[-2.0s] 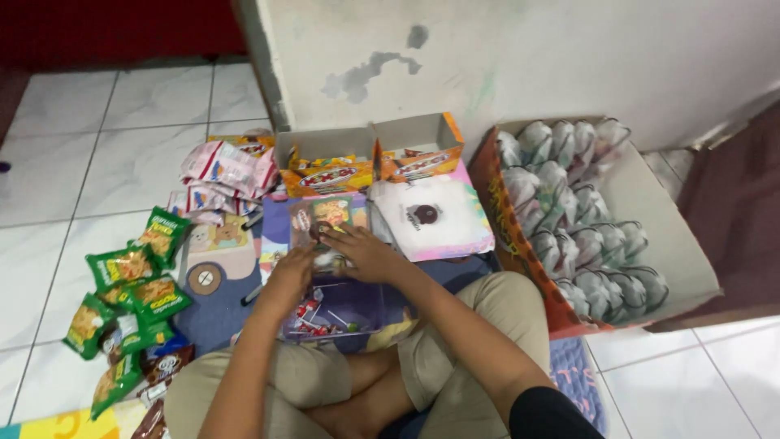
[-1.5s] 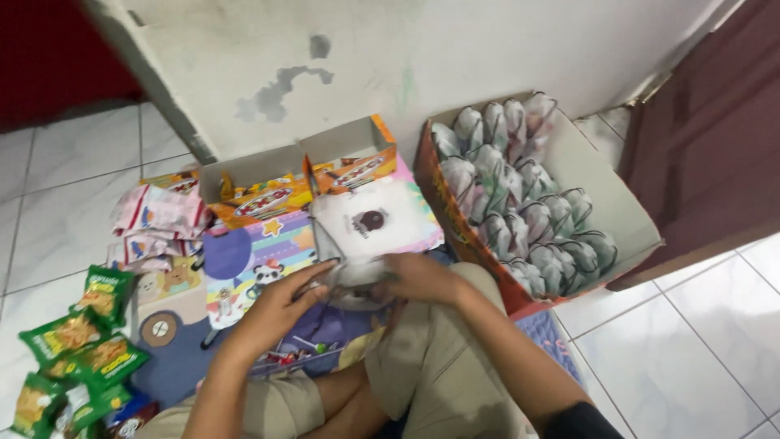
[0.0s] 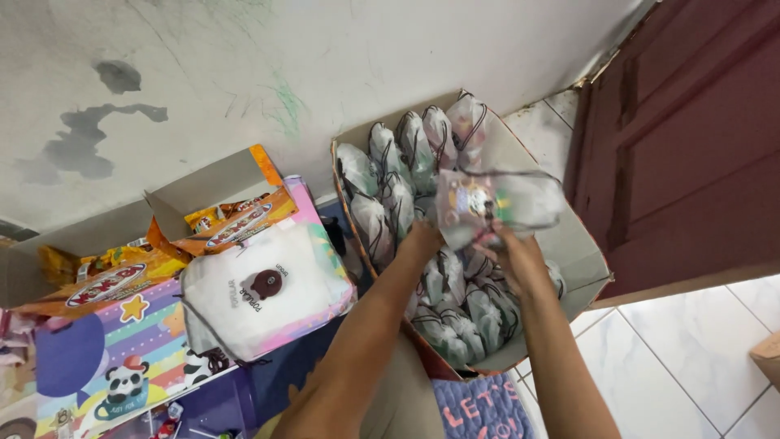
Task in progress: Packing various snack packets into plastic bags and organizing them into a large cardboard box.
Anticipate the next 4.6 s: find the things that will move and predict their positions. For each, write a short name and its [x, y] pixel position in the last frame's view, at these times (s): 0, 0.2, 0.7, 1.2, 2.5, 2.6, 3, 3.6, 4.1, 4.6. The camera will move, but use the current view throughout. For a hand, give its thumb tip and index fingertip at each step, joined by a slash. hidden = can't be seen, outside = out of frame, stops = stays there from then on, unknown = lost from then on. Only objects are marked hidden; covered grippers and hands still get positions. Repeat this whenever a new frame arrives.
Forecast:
filled translucent drawstring snack bag: [494, 205] [469, 189] [458, 175] [455, 182] [428, 187] stops
translucent drawstring bag with bear print: [266, 287] [266, 287] [266, 287] [266, 287] [266, 287] [266, 287] [259, 284] [135, 311] [123, 344] [119, 345]
left hand: [422, 252]/[440, 237] [417, 244]/[420, 240] [407, 250]/[414, 226] [407, 252]/[411, 227] [324, 367]/[339, 345] [269, 398]/[290, 372] outside outside outside outside
right hand: [489, 216]/[499, 213] [465, 199]/[482, 202] [443, 183]/[467, 197] [448, 201]/[462, 188] [425, 216]/[435, 186] [408, 225]/[409, 202] [223, 351]/[221, 330] [165, 389]/[141, 378] [144, 403]/[147, 387] outside

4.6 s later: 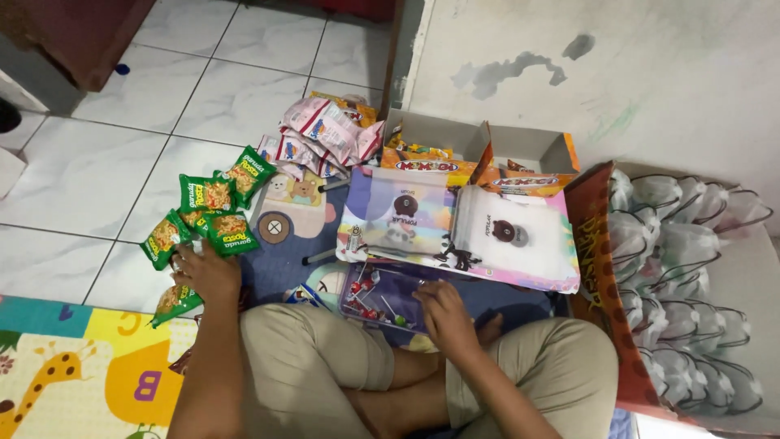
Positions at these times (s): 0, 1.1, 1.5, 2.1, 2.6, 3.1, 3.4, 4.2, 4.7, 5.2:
green Garuda Rosta packet: [195, 263] [402, 283] [410, 295] [420, 305] [437, 298] [442, 302] [444, 299] [509, 201] [518, 189] [518, 189]
green Garuda Rosta packet: [175, 302] [175, 302] [175, 302] [175, 302] [175, 302] [175, 302] [175, 302] [175, 302] [184, 296] [246, 290]
left hand: [229, 256]/[203, 239] [381, 311]/[341, 283] [389, 284]/[379, 262] [396, 281]/[407, 277] [414, 296]/[411, 278] [415, 321]/[412, 329] [417, 313]/[414, 327] [344, 297]/[351, 308] [185, 302]/[155, 292] [245, 293]/[228, 287]
right hand: [426, 304]/[413, 295] [424, 294]/[423, 283] [444, 325]/[424, 313] [449, 285]/[443, 285] [484, 269]/[467, 274] [482, 267]/[487, 291] [481, 265]/[488, 287] [503, 180]/[513, 171] [506, 256]/[497, 248] [503, 260]/[494, 250]

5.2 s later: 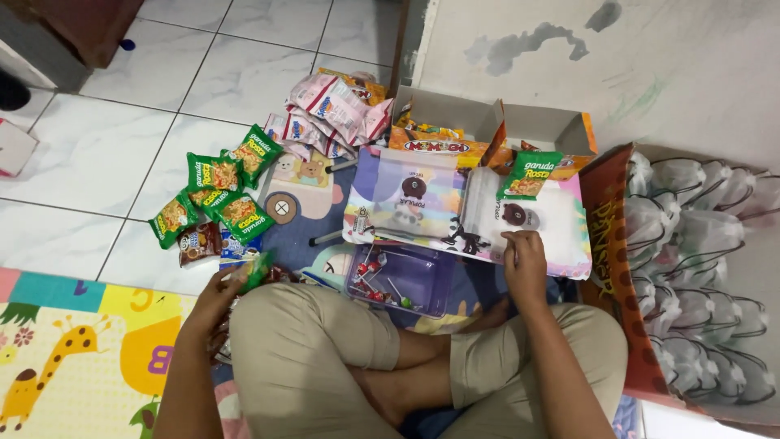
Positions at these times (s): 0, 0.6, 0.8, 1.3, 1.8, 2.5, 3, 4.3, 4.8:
green Garuda Rosta packet: [252, 272] [295, 241] [295, 241] [295, 241] [295, 241] [295, 241] [295, 241] [295, 204] hidden
green Garuda Rosta packet: [253, 154] [253, 154] [253, 154] [276, 159] [338, 205] stops
green Garuda Rosta packet: [213, 173] [213, 173] [213, 173] [245, 184] [313, 193] stops
green Garuda Rosta packet: [241, 216] [241, 216] [241, 216] [241, 216] [241, 216] [241, 216] [241, 216] [264, 189] [265, 199]
green Garuda Rosta packet: [173, 219] [173, 219] [173, 219] [173, 219] [173, 219] [266, 155] [264, 162] stops
green Garuda Rosta packet: [207, 198] [207, 198] [207, 198] [207, 198] [207, 198] [285, 176] [282, 194] hidden hidden
brown Hello Panda packet: [199, 243] [199, 243] [199, 243] [199, 243] [199, 243] [199, 243] [199, 243] [288, 217] [292, 213]
blue Hello Panda packet: [238, 249] [238, 249] [238, 249] [238, 249] [238, 249] [238, 249] [238, 249] [257, 220] [254, 233]
left hand: [250, 275]/[235, 269] [205, 192]/[161, 186] [209, 148]/[173, 156] [267, 138]/[255, 143] [279, 169]/[256, 156] [284, 183]/[277, 170] [192, 273]/[159, 267] [249, 214]/[241, 200] [318, 267]/[322, 267]

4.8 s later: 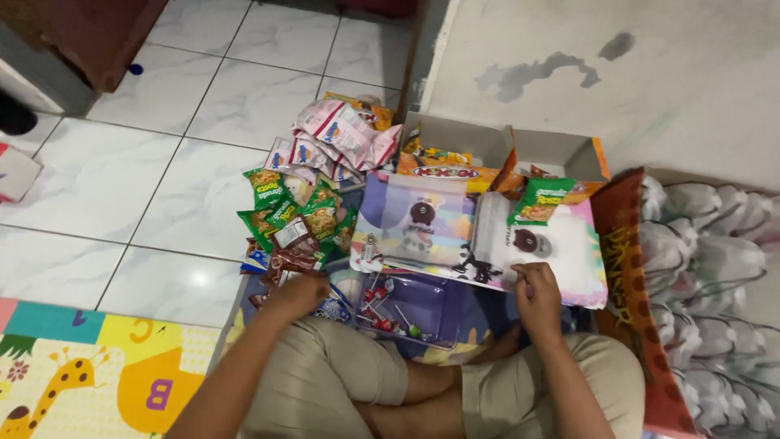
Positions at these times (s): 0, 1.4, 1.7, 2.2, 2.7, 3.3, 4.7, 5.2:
blue Hello Panda packet: [333, 305] [420, 342] [434, 356] [448, 343] [467, 380] [483, 329] [545, 222] [545, 222]
small brown Momogi packet: [541, 172] hidden hidden hidden hidden hidden [556, 160] [435, 271]
left hand: [322, 297]/[327, 296] [385, 321]/[383, 319] [397, 329]/[394, 339] [425, 361]/[429, 362] [441, 387]/[441, 332] [479, 333]/[470, 309] [385, 308]/[393, 302] [413, 286]/[420, 261]
right hand: [523, 278]/[512, 267] [439, 302]/[431, 300] [454, 311]/[459, 329] [478, 301]/[473, 316] [458, 329]/[456, 334] [496, 328]/[489, 311] [557, 152]/[547, 154] [461, 273]/[467, 276]

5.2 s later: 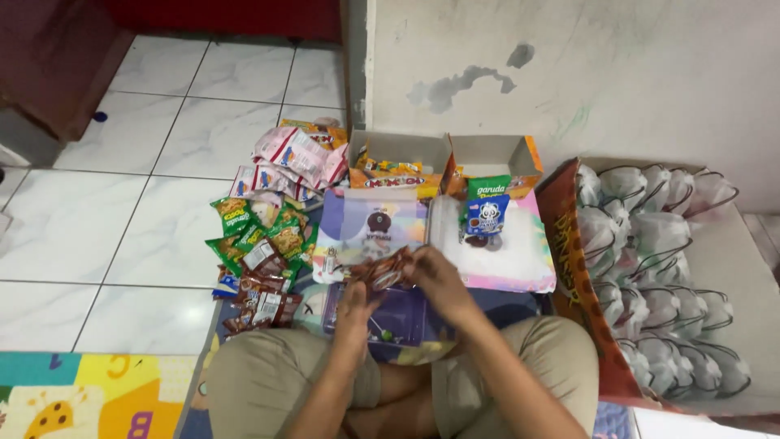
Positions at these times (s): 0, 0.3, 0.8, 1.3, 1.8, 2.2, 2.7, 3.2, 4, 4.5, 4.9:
small brown Momogi packet: [383, 270] [372, 297] [379, 311] [387, 310] [400, 297] [402, 303] [394, 272] [427, 267] [460, 233] [461, 240] [461, 240]
green lollipop: [386, 335] [386, 335] [386, 335] [386, 335] [386, 335] [386, 335] [386, 335] [386, 335] [386, 335] [404, 316] [421, 298]
left hand: [358, 284]/[370, 263] [351, 296]/[368, 286] [355, 308]/[371, 291] [363, 306]/[374, 313] [396, 292]/[389, 279] [390, 279]/[401, 280] [390, 299]/[393, 290] [401, 321]/[399, 289] [350, 323]/[354, 308] [369, 276]/[373, 260] [365, 273]/[371, 268]
right hand: [403, 268]/[410, 270] [392, 301]/[383, 301] [400, 295]/[390, 298] [400, 277]/[410, 293] [407, 278]/[409, 277] [413, 275]/[415, 287] [414, 280]/[410, 271] [439, 289]/[435, 291] [452, 265]/[453, 268] [368, 326]/[374, 329] [433, 297]/[426, 295]

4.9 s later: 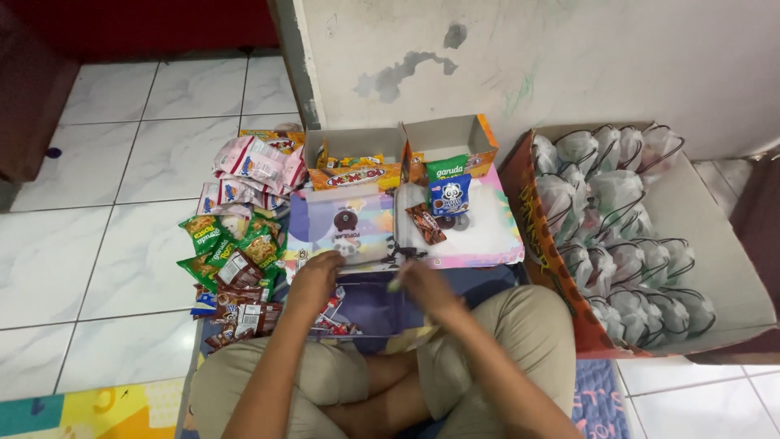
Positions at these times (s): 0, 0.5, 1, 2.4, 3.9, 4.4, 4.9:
translucent drawstring bag with bear print: [346, 224] [346, 223] [339, 226] [349, 249] [381, 321] [363, 307] [337, 295]
green Garuda Rosta packet: [447, 169] [447, 169] [443, 172] [393, 268] [366, 301] [338, 295] [310, 296]
green lollipop: [394, 285] [469, 222] [460, 214] stops
left hand: [338, 269]/[344, 263] [339, 271]/[345, 262] [342, 263]/[347, 260] [382, 287]/[382, 284] [335, 299]/[340, 292] [326, 305]/[334, 298] [301, 305]/[315, 298]
right hand: [405, 283]/[399, 282] [478, 214]/[485, 210] [453, 173]/[450, 158] [403, 277]/[414, 265] [405, 281]/[399, 271] [421, 268]/[410, 264] [458, 175]/[464, 170]

